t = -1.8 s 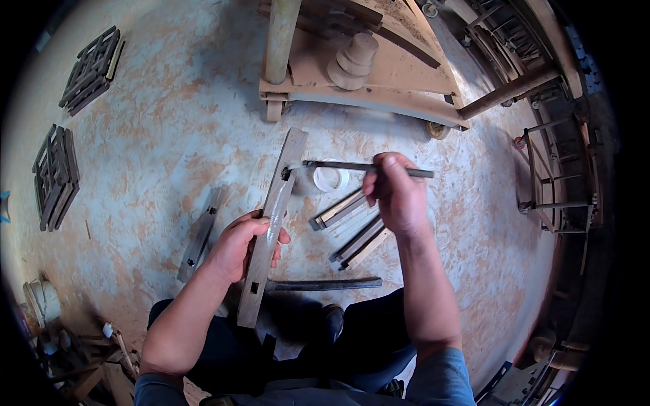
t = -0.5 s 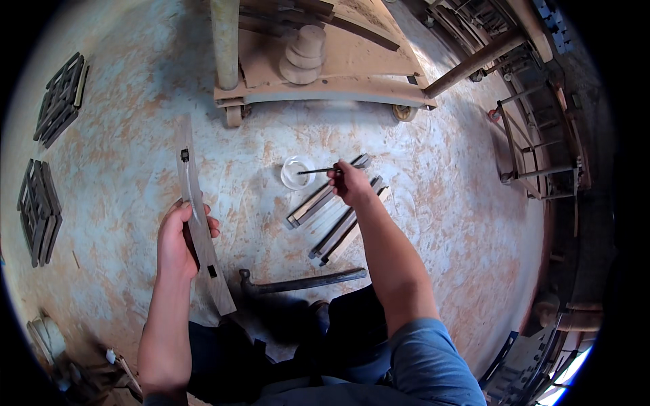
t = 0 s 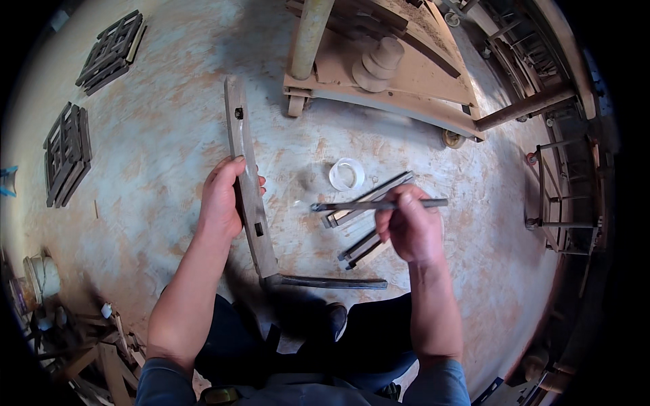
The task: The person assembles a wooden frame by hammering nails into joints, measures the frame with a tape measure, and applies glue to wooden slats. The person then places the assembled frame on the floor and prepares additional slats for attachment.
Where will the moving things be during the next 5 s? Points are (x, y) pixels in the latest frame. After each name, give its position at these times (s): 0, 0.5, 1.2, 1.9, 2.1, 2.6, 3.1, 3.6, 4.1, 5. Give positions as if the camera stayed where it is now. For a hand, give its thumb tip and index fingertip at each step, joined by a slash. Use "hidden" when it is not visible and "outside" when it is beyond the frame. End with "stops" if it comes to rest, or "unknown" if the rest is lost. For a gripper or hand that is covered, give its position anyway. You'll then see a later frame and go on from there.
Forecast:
wooden slat with two mortises: (248, 177) (250, 175) (247, 172) (250, 173) (251, 175) (251, 190) (250, 227) (242, 223) (248, 224) (243, 238)
thin dark glue brush: (379, 205) (334, 221) (309, 236) (328, 207) (328, 210) (395, 170) (370, 180) (361, 176) stops
left hand: (239, 160)/(247, 161) (242, 162)/(250, 162) (253, 162)/(253, 159) (244, 159)/(253, 159) (243, 160)/(255, 162) (261, 181)/(257, 187) (249, 235)/(238, 229) (246, 236)/(238, 231) (248, 237)/(240, 231) (270, 296)/(243, 264)
right hand: (405, 189)/(390, 193) (339, 214)/(334, 219) (307, 244)/(306, 236) (344, 200)/(336, 208) (336, 203)/(330, 210) (391, 162)/(388, 172) (363, 174)/(361, 178) (376, 173)/(368, 179) (391, 170)/(387, 174) (410, 246)/(408, 240)

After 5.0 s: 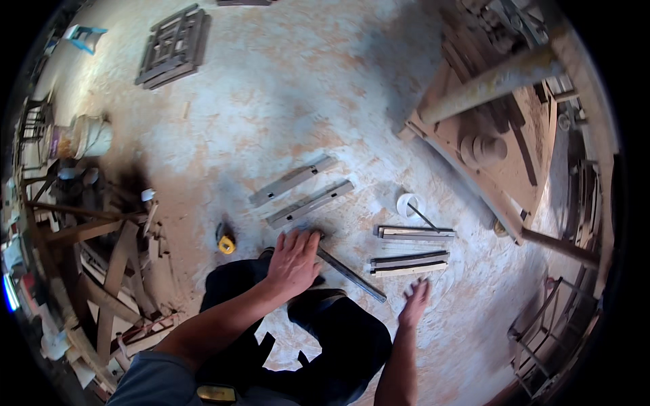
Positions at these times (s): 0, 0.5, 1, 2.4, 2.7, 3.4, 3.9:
left hand: (317, 266)/(313, 235) (234, 384)/(235, 370) (97, 319)/(105, 285) (17, 154)/(24, 159) (26, 174)/(32, 181) (43, 107)/(47, 106) (63, 62)/(70, 56)
right hand: (421, 284)/(422, 279) (346, 401)/(361, 389) (354, 305)/(354, 300) (69, 46)/(73, 44) (49, 79)/(54, 76) (35, 144)/(37, 145) (55, 168)/(56, 173)

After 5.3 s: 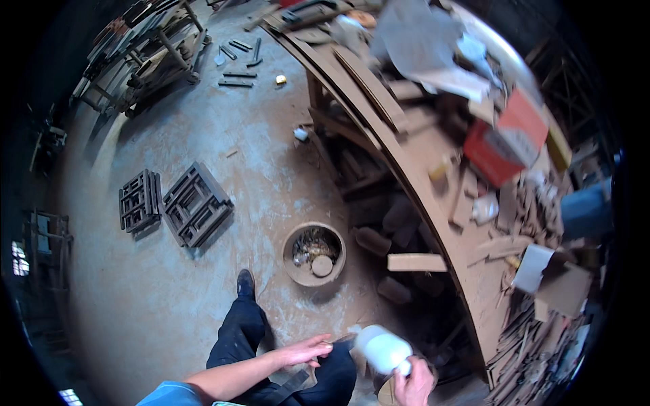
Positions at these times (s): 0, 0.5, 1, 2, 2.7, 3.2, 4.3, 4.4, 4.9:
white plastic glue bottle: (384, 350) (118, 231) (122, 72) (163, 9) (185, 10) (189, 30) (192, 39) stops
small white bottle cap: (405, 368) (92, 209) (135, 42) outside outside (198, 21) (200, 31) stops
left hand: (330, 348)/(328, 337) (122, 222)/(162, 218) (108, 97)/(132, 90) (156, 22)/(169, 22) (178, 24)/(190, 25) (182, 41)/(192, 45) (183, 50)/(193, 53) stops
right hand: (400, 370)/(411, 360) (87, 217)/(101, 200) (124, 27)/(129, 28) outside outside (196, 22)/(197, 21) (197, 32)/(198, 32) stops

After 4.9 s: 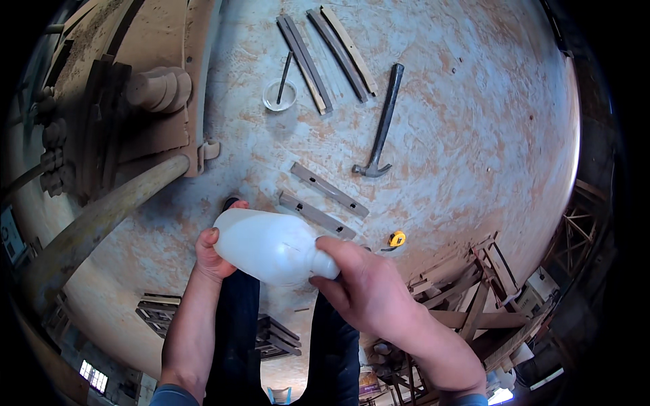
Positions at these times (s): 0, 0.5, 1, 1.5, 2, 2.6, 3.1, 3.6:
white plastic glue bottle: (268, 247) (270, 239) (267, 219) (241, 158) (234, 144) (238, 144) stops
small white bottle cap: (326, 265) (335, 251) (388, 270) (369, 297) (370, 292) stops
left hand: (214, 234)/(244, 203) (216, 224)/(247, 196) (218, 204)/(249, 189) (206, 169)/(231, 162) (205, 154)/(225, 151) stops
right hand: (317, 287)/(321, 248) (323, 279)/(320, 245) (373, 280)/(380, 252) (360, 307)/(370, 284) (360, 301)/(371, 280) stops

